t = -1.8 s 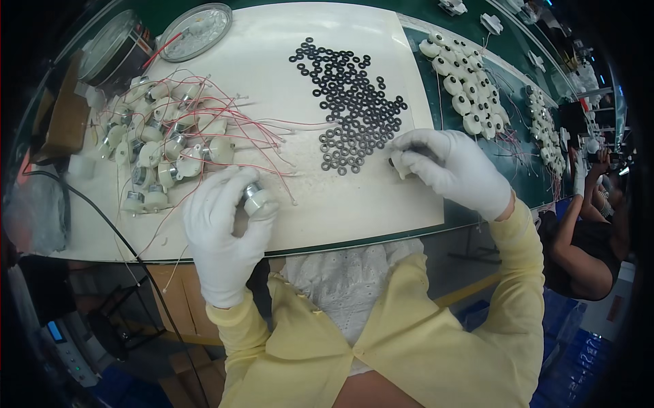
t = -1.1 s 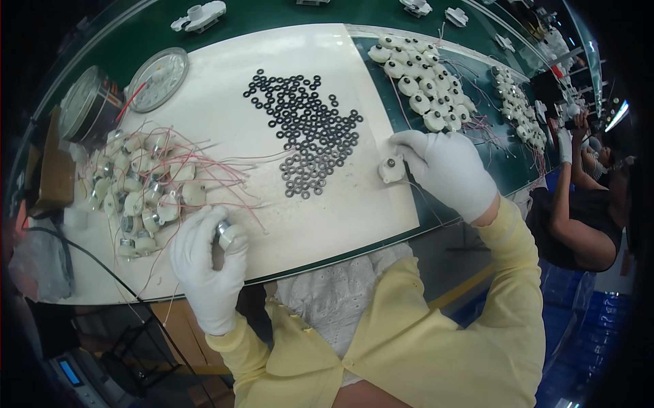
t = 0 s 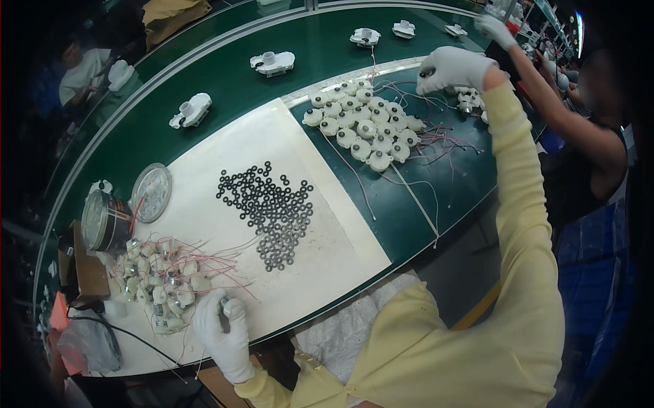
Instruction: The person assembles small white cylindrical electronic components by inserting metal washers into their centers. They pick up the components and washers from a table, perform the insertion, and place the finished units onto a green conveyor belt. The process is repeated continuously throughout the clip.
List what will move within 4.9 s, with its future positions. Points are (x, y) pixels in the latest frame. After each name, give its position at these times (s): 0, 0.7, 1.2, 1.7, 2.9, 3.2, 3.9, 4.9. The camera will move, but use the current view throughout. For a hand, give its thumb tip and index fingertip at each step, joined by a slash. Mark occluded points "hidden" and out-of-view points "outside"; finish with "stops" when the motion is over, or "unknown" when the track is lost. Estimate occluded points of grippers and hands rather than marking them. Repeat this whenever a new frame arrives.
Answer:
white geared motor with wires: (427, 78) (373, 90) stops
white geared motor with wires: (231, 307) (220, 314) (324, 313) (361, 244) (321, 252) (315, 239) (323, 256) (363, 229)
white geared motor with wires: hidden hidden hidden (196, 278) (243, 294) stops
small black washer: (425, 72) (372, 86) hidden hidden hidden hidden hidden hidden
small black washer: hidden hidden hidden hidden hidden hidden (313, 254) (365, 222)
left hand: (239, 303)/(221, 294) (224, 308)/(202, 299) (328, 301)/(309, 276) (199, 282)/(189, 277) (251, 297)/(226, 290) (251, 296)/(227, 289) (252, 296)/(227, 288) (242, 298)/(225, 290)
right hand: (422, 94)/(428, 86) (383, 89)/(372, 81) (311, 275)/(299, 312) (334, 209)/(337, 258) (323, 261)/(307, 246) (316, 244)/(303, 231) (324, 262)/(315, 247) (376, 210)/(372, 203)

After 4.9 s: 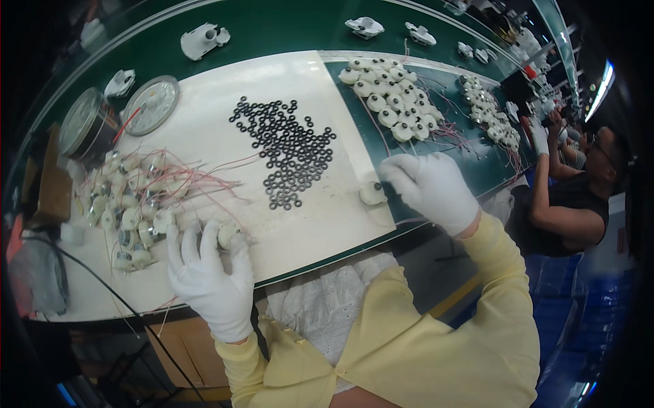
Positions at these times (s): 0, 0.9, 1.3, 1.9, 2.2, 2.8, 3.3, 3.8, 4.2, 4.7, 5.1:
white geared motor with wires: (373, 192) (427, 87) (417, 90) hidden hidden hidden hidden hidden hidden hidden hidden
white geared motor with wires: (231, 237) (224, 243) (226, 247) (230, 282) (250, 241) (357, 212) (348, 202) (329, 195) (312, 202) (335, 212) (322, 231)
white geared motor with wires: hidden hidden hidden hidden (200, 246) (212, 228) (232, 233) (232, 241) (232, 238) (237, 240) (237, 237)
small black washer: (377, 186) (428, 83) (417, 88) hidden hidden hidden hidden hidden hidden hidden hidden
left hand: (229, 239)/(211, 225) (232, 246)/(209, 228) (239, 245)/(212, 227) (258, 266)/(206, 250) (286, 235)/(264, 219) (219, 223)/(199, 215) (247, 236)/(224, 214) stops
right hand: (391, 176)/(388, 169) (434, 98)/(416, 84) (424, 97)/(413, 83) (421, 90)/(418, 48) (269, 252)/(213, 227) (361, 242)/(330, 204) (350, 211)/(333, 182) (331, 199)/(320, 182) (304, 211)/(304, 188) (327, 219)/(341, 210) (323, 219)/(346, 217)

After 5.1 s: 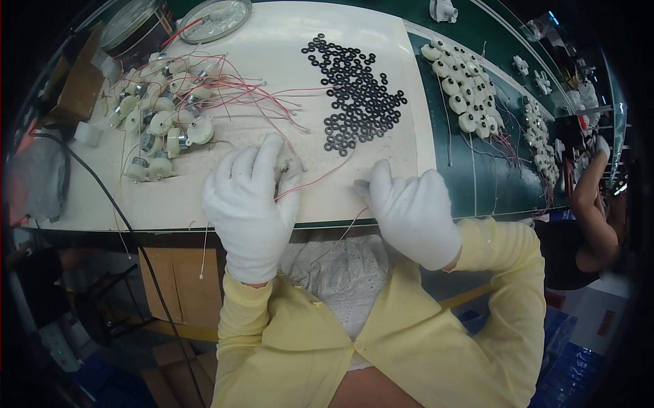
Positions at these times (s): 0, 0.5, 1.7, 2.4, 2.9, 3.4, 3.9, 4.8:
white geared motor with wires: (368, 190) (376, 181) (423, 156) (422, 160) (421, 163) (509, 108) (491, 106) hidden
white geared motor with wires: (287, 166) (290, 168) (290, 167) (292, 168) (288, 170) (282, 172) (279, 173) (475, 195)
small black washer: hidden hidden (422, 151) hidden hidden hidden (490, 102) hidden
left hand: (288, 171)/(275, 136) (293, 171)/(277, 138) (288, 170)/(277, 140) (282, 170)/(276, 137) (275, 175)/(268, 140) (272, 177)/(263, 142) (271, 178)/(259, 148) (274, 177)/(282, 124)
right hand: (373, 178)/(397, 184) (364, 180)/(387, 176) (421, 146)/(423, 129) (391, 161)/(411, 82) (415, 175)/(423, 148) (507, 108)/(504, 90) (501, 111)/(499, 94) (483, 155)/(463, 186)

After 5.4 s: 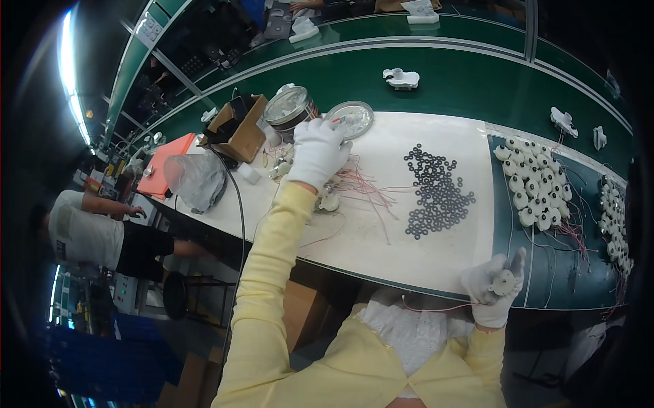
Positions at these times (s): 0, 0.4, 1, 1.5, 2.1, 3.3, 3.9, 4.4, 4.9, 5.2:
white geared motor with wires: (502, 284) (499, 287) (482, 284) (511, 312) (538, 341) (456, 234) (471, 258) (492, 249) (585, 203) (576, 167)
white geared motor with wires: hidden (310, 151) (267, 97) (269, 206) (348, 214) (375, 256) (368, 256) (358, 253) (353, 248) (354, 245)
small black washer: hidden hidden hidden hidden hidden hidden hidden (496, 250) (590, 200) (577, 164)
left hand: (348, 145)/(339, 142) (356, 163)/(340, 161) (251, 78)/(269, 90) (240, 200)/(271, 185) (349, 206)/(348, 205) (388, 258)/(382, 231) (382, 259)/(382, 234) (371, 256)/(371, 237) (366, 248)/(365, 235) (369, 243)/(366, 234)
right hand: (507, 269)/(520, 243) (521, 260)/(490, 280) (504, 283)/(470, 264) (557, 344)/(539, 351) (532, 350)/(536, 335) (462, 249)/(458, 223) (477, 267)/(476, 251) (486, 269)/(498, 233) (582, 213)/(586, 192) (578, 175)/(571, 160)

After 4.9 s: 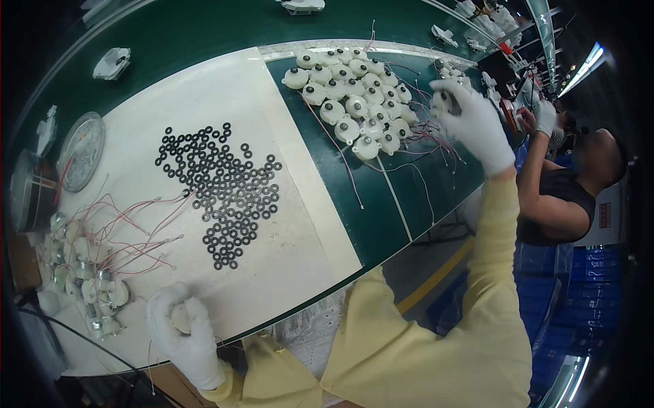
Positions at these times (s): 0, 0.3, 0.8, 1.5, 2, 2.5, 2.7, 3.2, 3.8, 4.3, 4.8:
white geared motor with wires: (442, 102) (407, 61) (379, 54) (375, 54) hidden hidden hidden hidden hidden hidden hidden
white geared motor with wires: (182, 317) (180, 313) (184, 310) (183, 329) (245, 307) (330, 268) (304, 240) (297, 222) (268, 229) (308, 247) (320, 210)
white geared motor with wires: (118, 293) (118, 293) (118, 293) (118, 293) (118, 293) (113, 293) (124, 285) (137, 297) (175, 289) stops
small black washer: (445, 96) (407, 57) (379, 53) hidden hidden hidden hidden hidden hidden hidden hidden
left hand: (192, 303)/(180, 293) (191, 297)/(180, 290) (194, 296)/(182, 288) (192, 310)/(175, 304) (324, 328)/(315, 322) (121, 286)/(107, 280) (126, 279)/(111, 269) (139, 285)/(120, 274) (184, 283)/(147, 257) stops
right hand: (437, 111)/(436, 88) (410, 68)/(396, 55) (375, 53)/(372, 46) (394, 48)/(389, 37) (298, 280)/(256, 274) (308, 268)/(299, 258) (305, 262)/(288, 238) (302, 228)/(281, 208) (271, 234)/(260, 217) (314, 246)/(315, 232) (326, 205)/(323, 194)

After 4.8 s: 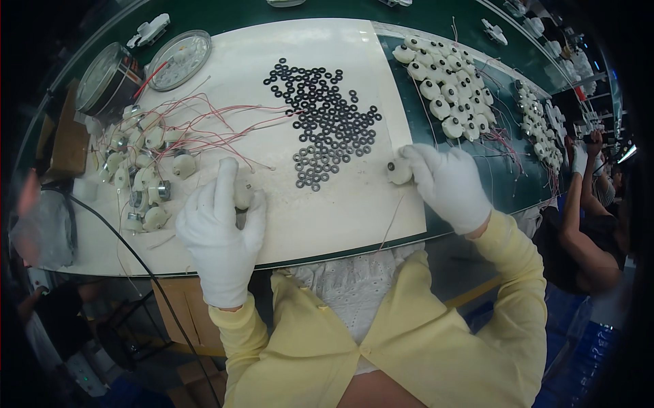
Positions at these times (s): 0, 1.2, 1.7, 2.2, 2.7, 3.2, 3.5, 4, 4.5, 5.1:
white geared motor with wires: (400, 170) (436, 165) (485, 70) (473, 66) hidden hidden hidden hidden hidden hidden
white geared motor with wires: (242, 195) (237, 198) (236, 195) (228, 203) (332, 235) (429, 257) (446, 258) (391, 194) (386, 196) (380, 199)
white geared motor with wires: (183, 165) (183, 165) (183, 165) (183, 165) (183, 165) (202, 159) (221, 159) (239, 173) (166, 296) (254, 227)
small black washer: (391, 166) (438, 160) (487, 66) hidden hidden hidden hidden hidden hidden hidden
left hand: (252, 197)/(232, 158) (245, 196)/(229, 160) (245, 195)/(229, 158) (232, 203)/(208, 170) (344, 218)/(310, 178) (198, 167)/(187, 146) (220, 165)/(217, 144) (241, 183)/(235, 151) (175, 294)/(151, 253) (255, 217)/(250, 207)
right hand: (406, 168)/(405, 157) (434, 178)/(434, 150) (476, 68)/(478, 61) (487, 60)/(485, 52) (334, 189)/(275, 209) (434, 294)/(379, 237) (447, 278)/(395, 231) (386, 207)/(375, 175) (533, 270)/(492, 252) (384, 186)/(367, 181)

